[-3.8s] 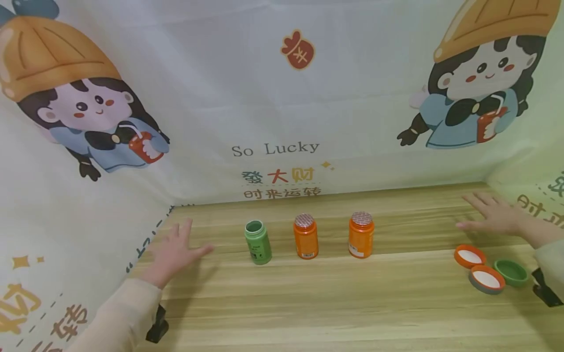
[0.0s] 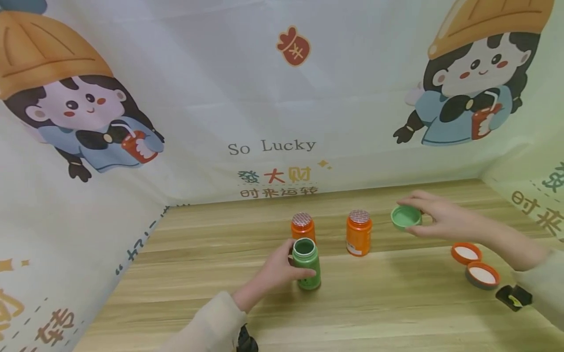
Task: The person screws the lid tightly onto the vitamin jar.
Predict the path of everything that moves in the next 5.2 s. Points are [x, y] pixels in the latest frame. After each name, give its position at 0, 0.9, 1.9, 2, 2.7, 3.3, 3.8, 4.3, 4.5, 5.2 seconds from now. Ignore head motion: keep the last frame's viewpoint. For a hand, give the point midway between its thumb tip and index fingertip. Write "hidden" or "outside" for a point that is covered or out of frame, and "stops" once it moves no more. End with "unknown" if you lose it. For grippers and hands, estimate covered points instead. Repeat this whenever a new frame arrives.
green lid: [406, 217] [345, 241] [314, 246] [311, 246] [308, 251] stops
right hand: [386, 215] [331, 236] [302, 243] [301, 244] [295, 250] [295, 247] [295, 240] [301, 255] [297, 255] [297, 247]

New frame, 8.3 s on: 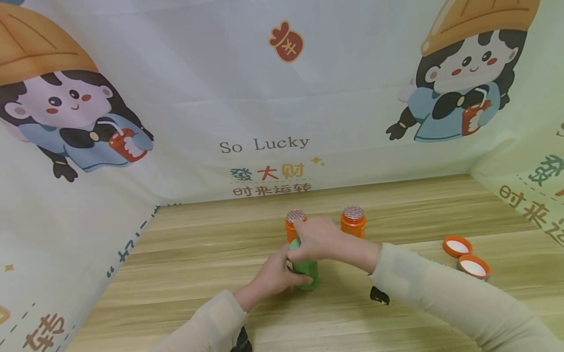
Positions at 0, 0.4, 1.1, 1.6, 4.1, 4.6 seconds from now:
green jar: [306, 271] [305, 271] [254, 245] [241, 246] stops
green lid: [298, 246] [298, 246] [248, 228] [236, 229] stops
orange vitamin jar: [293, 226] [293, 226] [293, 226] [293, 226] [297, 232] [306, 245]
orange lid: [457, 246] [457, 246] [457, 246] [457, 246] hidden [432, 223]
left hand: [301, 258] [300, 257] [251, 239] [239, 239] [292, 232] [300, 243]
right hand: [289, 240] [287, 240] [393, 213] [429, 233] unknown

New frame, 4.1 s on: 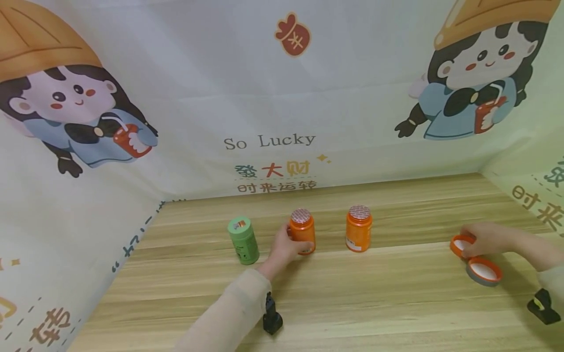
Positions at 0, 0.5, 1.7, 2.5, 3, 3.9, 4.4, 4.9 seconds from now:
orange vitamin jar: [302, 233] [311, 247] [330, 266] stops
orange lid: hidden [443, 225] [360, 249] [335, 241] [331, 248] stops
left hand: [296, 231] [305, 242] [322, 261] [322, 266] stops

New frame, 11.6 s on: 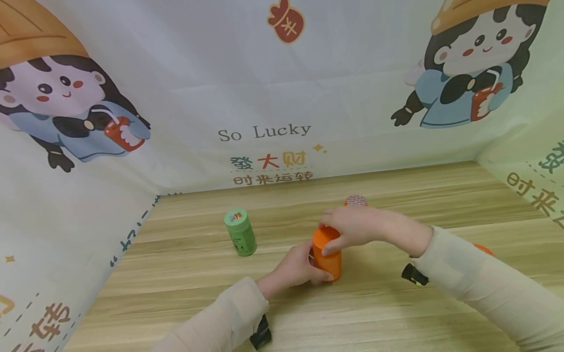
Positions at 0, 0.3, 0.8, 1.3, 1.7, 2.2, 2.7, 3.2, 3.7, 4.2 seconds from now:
orange vitamin jar: [328, 261] [327, 261] [328, 261] [329, 261] [325, 252] [311, 233] [311, 224] stops
orange lid: [326, 238] [326, 238] [327, 239] [328, 240] [323, 231] [309, 216] [311, 207] stops
left hand: [320, 257] [320, 256] [321, 258] [321, 258] [318, 251] [306, 233] [306, 225] [301, 198] [337, 201] [342, 214]
right hand: [313, 236] [317, 237] [317, 236] [315, 238] [329, 221] [399, 223] [438, 247] [444, 252] [455, 251] [456, 252]

